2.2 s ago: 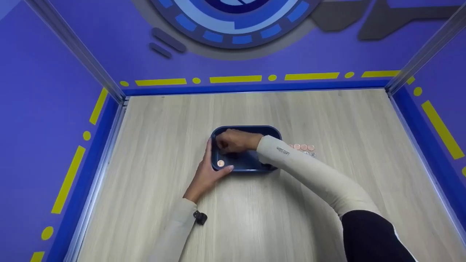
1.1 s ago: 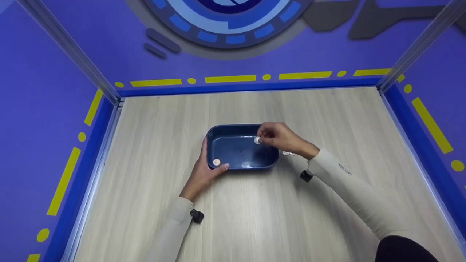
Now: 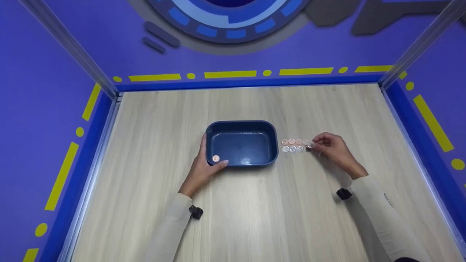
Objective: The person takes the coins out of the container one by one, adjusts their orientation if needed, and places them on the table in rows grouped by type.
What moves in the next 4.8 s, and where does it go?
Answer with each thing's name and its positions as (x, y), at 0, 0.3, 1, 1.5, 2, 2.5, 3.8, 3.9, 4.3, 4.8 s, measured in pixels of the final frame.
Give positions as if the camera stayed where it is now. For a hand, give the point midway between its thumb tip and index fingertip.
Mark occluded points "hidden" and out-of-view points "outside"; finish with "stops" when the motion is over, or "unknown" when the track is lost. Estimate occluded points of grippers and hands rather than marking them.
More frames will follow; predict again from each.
right hand: (314, 147) (319, 149) (319, 151) (318, 150) (305, 142) (286, 136) (245, 147) (243, 149) (235, 154) (227, 157)

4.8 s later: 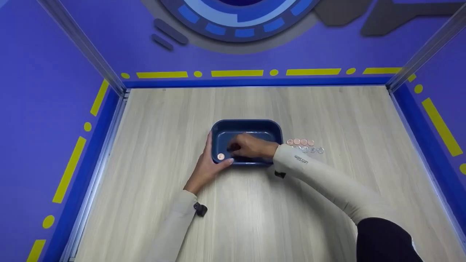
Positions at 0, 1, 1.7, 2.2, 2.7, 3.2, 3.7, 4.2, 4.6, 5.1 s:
copper coin: (221, 156) (222, 157) (236, 151) (246, 147) (265, 141) (285, 136) (307, 136) (319, 141) stops
right hand: (232, 155) (225, 159) (236, 153) (251, 149) (269, 143) (290, 138) (312, 137) (322, 145) stops

